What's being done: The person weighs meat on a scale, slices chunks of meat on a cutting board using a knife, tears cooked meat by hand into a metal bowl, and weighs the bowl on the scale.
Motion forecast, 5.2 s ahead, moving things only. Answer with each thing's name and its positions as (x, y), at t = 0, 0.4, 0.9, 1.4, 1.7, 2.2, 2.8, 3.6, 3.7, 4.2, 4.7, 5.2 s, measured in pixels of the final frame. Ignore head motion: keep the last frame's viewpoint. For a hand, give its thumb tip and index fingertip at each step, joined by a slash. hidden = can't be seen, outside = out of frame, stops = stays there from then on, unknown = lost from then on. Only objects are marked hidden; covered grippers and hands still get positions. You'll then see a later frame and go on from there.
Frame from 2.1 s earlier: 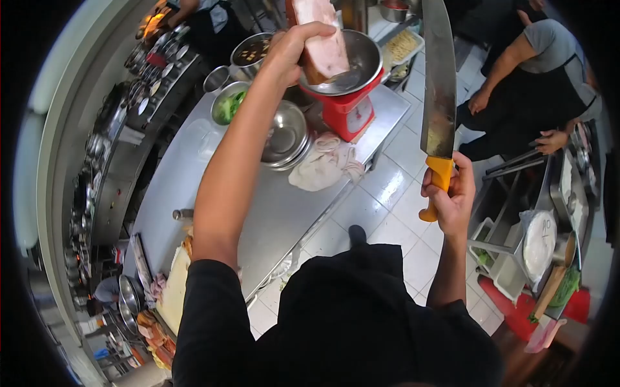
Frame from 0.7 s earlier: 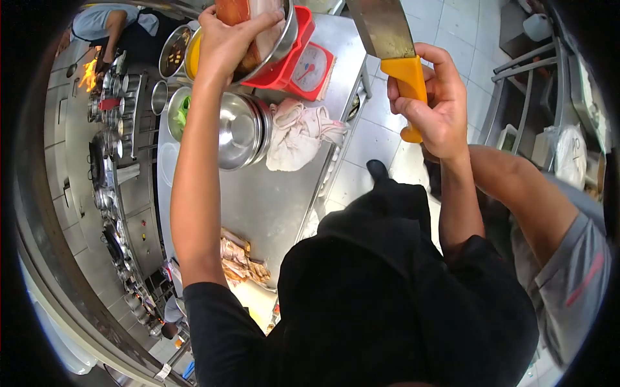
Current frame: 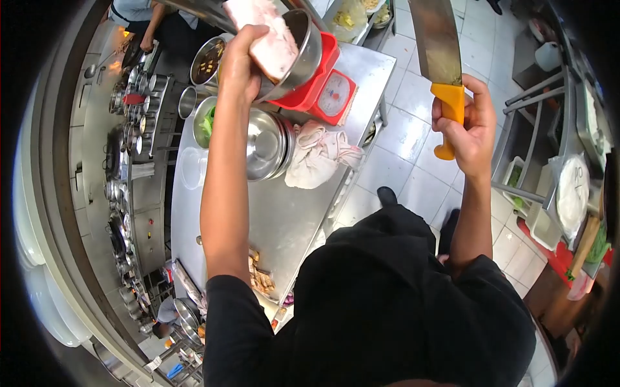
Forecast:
long knife with yellow handle: (441, 63) (448, 51) (331, 142) (275, 308) (262, 333) (259, 342) (256, 342) (255, 342) (254, 342) (248, 337) (245, 324) (247, 322)
large roast pork belly slab: (265, 37) (211, 86) (250, 285) (248, 320) (246, 314) (246, 320) stops
left hand: (265, 28)/(268, 24) (172, 78)/(188, 55) (244, 297)/(238, 273) (249, 326)/(233, 313) (250, 319)/(231, 313) (242, 328)/(237, 328) (234, 328)/(229, 326) (232, 327)/(228, 327) (235, 323)/(231, 322) (239, 319)/(235, 318) (239, 319)/(235, 318) (228, 319)/(223, 317)
right hand: (444, 121)/(448, 77) (445, 137)/(451, 93) (370, 199)/(364, 184) (304, 321)/(285, 310) (292, 347)/(269, 336) (281, 353)/(260, 344) (278, 354)/(258, 346) (276, 355)/(257, 345) (274, 356)/(257, 345) (267, 350)/(250, 340) (263, 333)/(246, 324) (268, 330)/(249, 322)

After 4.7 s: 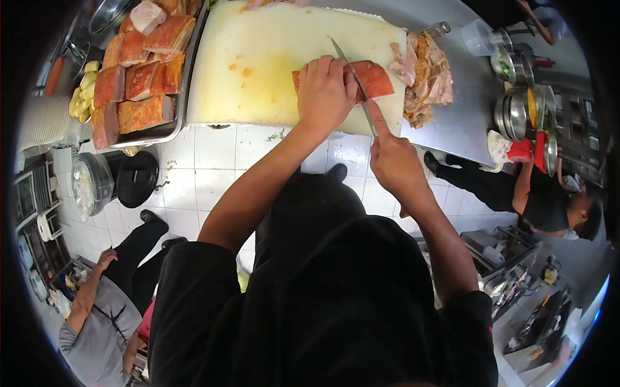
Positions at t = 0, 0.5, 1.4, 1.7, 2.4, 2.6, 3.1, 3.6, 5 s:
long knife with yellow handle: (363, 97) (363, 98) (363, 99) (360, 106) (367, 128) (365, 120) (459, 148) (482, 165) (495, 179)
large roast pork belly slab: (347, 81) (347, 81) (347, 81) (347, 81) (320, 72) (299, 35) stops
medium roast pork belly chunk: hidden hidden hidden hidden (375, 99) (375, 99) (376, 97) (355, 84) (543, 148)
left hand: (349, 75)/(344, 65) (357, 55)/(355, 42) (372, 37)/(387, 34) (370, 41)/(388, 35) (332, 99)/(349, 85) (317, 57)/(330, 43) (403, 103)/(359, 67) (378, 94)/(350, 65) (539, 152)/(544, 144)
right hand: (377, 144)/(376, 102) (374, 147)/(374, 104) (373, 147)/(375, 103) (370, 144)/(373, 132) (376, 172)/(376, 160) (375, 166)/(376, 149) (453, 186)/(455, 177) (479, 189)/(479, 186) (489, 200)/(488, 190)

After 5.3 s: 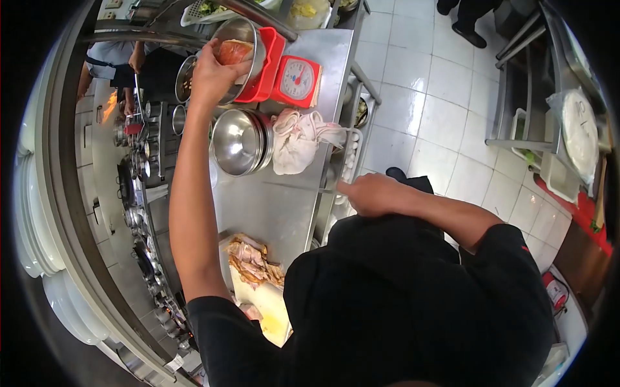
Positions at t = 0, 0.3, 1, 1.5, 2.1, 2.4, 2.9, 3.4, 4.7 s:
long knife with yellow handle: (323, 191) (328, 191) (304, 208) (275, 266) (280, 301) (289, 307) (302, 309) (294, 308) (297, 307)
large roast pork belly slab: (250, 313) (250, 313) (250, 313) (250, 313) (250, 313) (250, 313) (251, 310) (258, 317) (262, 322)
medium roast pork belly chunk: (233, 54) (235, 52) (134, 163) (267, 346) (262, 346) (259, 352) stops
left hand: (246, 61)/(217, 40) (244, 59)/(216, 36) (135, 162)/(136, 149) (261, 346)/(262, 343) (259, 347)/(258, 349) (256, 326)/(237, 326) (258, 311)/(242, 306) (257, 317)/(259, 311) (266, 317)/(253, 316)
right hand: (355, 201)/(350, 192) (362, 202)/(350, 192) (330, 213)/(328, 208) (296, 274)/(281, 261) (305, 315)/(294, 301) (311, 321)/(300, 306) (329, 323)/(310, 310) (321, 316)/(301, 307) (323, 317)/(303, 308)

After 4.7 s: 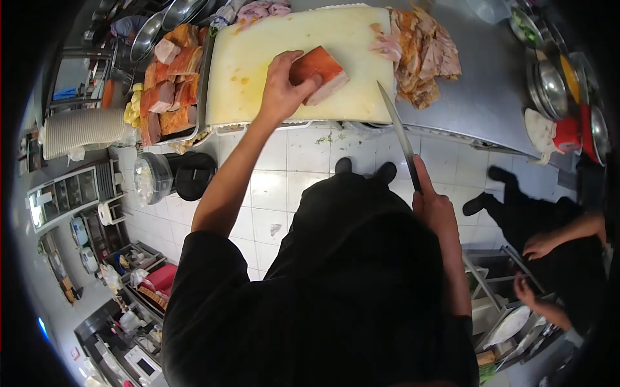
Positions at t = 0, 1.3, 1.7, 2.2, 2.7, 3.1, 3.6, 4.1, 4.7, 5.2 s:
long knife with yellow handle: (404, 143) (335, 98) (332, 93) (326, 84) (332, 85) (339, 93) (339, 92) (338, 90) (343, 95) (358, 117)
large roast pork belly slab: (319, 75) (298, 72) (298, 72) (298, 72) (298, 72) (298, 72) (298, 72) (298, 72) (298, 72) (278, 62)
left hand: (316, 79)/(302, 53) (313, 66)/(306, 59) (311, 65)/(304, 57) (314, 66)/(306, 59) (333, 17)/(338, 7) (343, 17)/(356, 22) (336, 17)/(354, 21) (336, 17)/(351, 21) (316, 48)/(306, 22) (296, 69)/(272, 49)
right hand: (420, 196)/(420, 158) (373, 155)/(356, 106) (367, 147)/(353, 98) (353, 124)/(339, 84) (357, 124)/(340, 82) (355, 121)/(355, 103) (359, 125)/(358, 112) (360, 123)/(359, 111) (361, 124)/(360, 111) (394, 179)/(391, 159)

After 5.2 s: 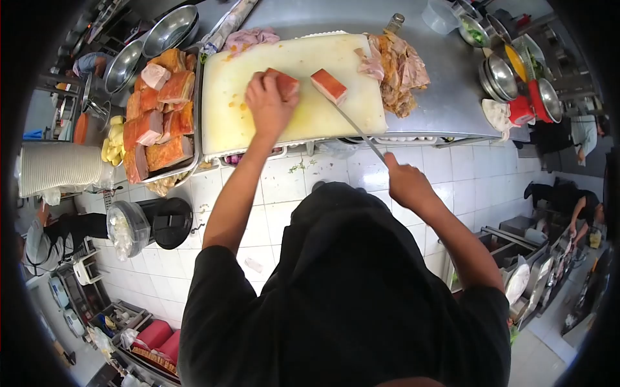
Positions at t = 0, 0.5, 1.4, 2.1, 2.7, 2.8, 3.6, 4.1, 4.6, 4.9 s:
long knife with yellow handle: (358, 131) (421, 163) (492, 142) (418, 119) (409, 121) (407, 117) (378, 108) (408, 96) (414, 130) (452, 130)
large roast pork belly slab: (280, 86) (258, 88) stops
small roast pork belly chunk: (328, 85) (330, 86) (422, 77) (357, 92) (358, 93) (359, 92) (353, 92) (331, 91) (341, 96) (340, 98)
left hand: (296, 92)/(275, 73) (348, 73)/(305, 68) (429, 88)/(426, 64) (361, 101)/(358, 83) (362, 102)/(357, 84) (362, 102)/(357, 84) (355, 105)/(354, 88) (333, 85)/(330, 82) (366, 106)/(328, 77) (359, 109)/(329, 82)
right hand: (399, 177)/(391, 162) (435, 200)/(436, 182) (500, 169)/(497, 151) (444, 156)/(434, 137) (434, 161)/(428, 153) (430, 154)/(424, 149) (399, 149)/(394, 135) (422, 126)/(419, 111) (430, 161)/(429, 144) (460, 159)/(465, 146)

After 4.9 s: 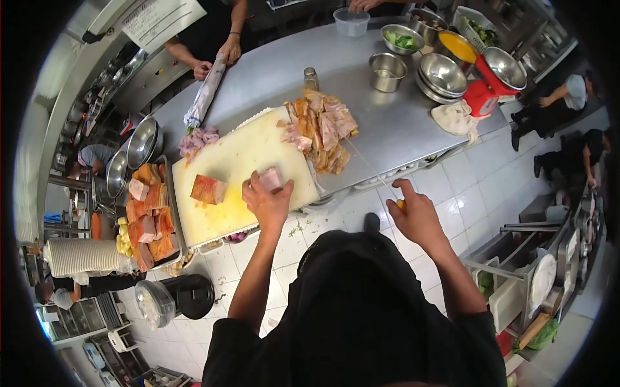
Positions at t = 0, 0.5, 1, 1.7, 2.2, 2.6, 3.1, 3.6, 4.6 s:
long knife with yellow handle: (376, 175) (406, 155) (442, 141) (462, 139) (454, 131) (448, 128) (421, 95) (401, 130) (313, 203)
small roast pork belly chunk: (270, 180) (261, 180) (433, 84) (500, 77) (507, 79) (497, 79) (511, 67) (307, 148) (283, 181)
left hand: (289, 185)/(253, 172) (270, 175)/(246, 175) (447, 80)/(424, 68) (504, 86)/(497, 62) (513, 83)/(506, 60) (498, 87)/(490, 64) (515, 72)/(497, 55) (327, 156)/(284, 132) (277, 175)/(270, 169)
right hand: (392, 203)/(398, 184) (426, 183)/(430, 166) (462, 165)/(462, 152) (476, 160)/(473, 149) (466, 154)/(462, 142) (459, 144)/(455, 130) (450, 135)/(446, 131) (425, 155)/(420, 144) (347, 234)/(326, 205)

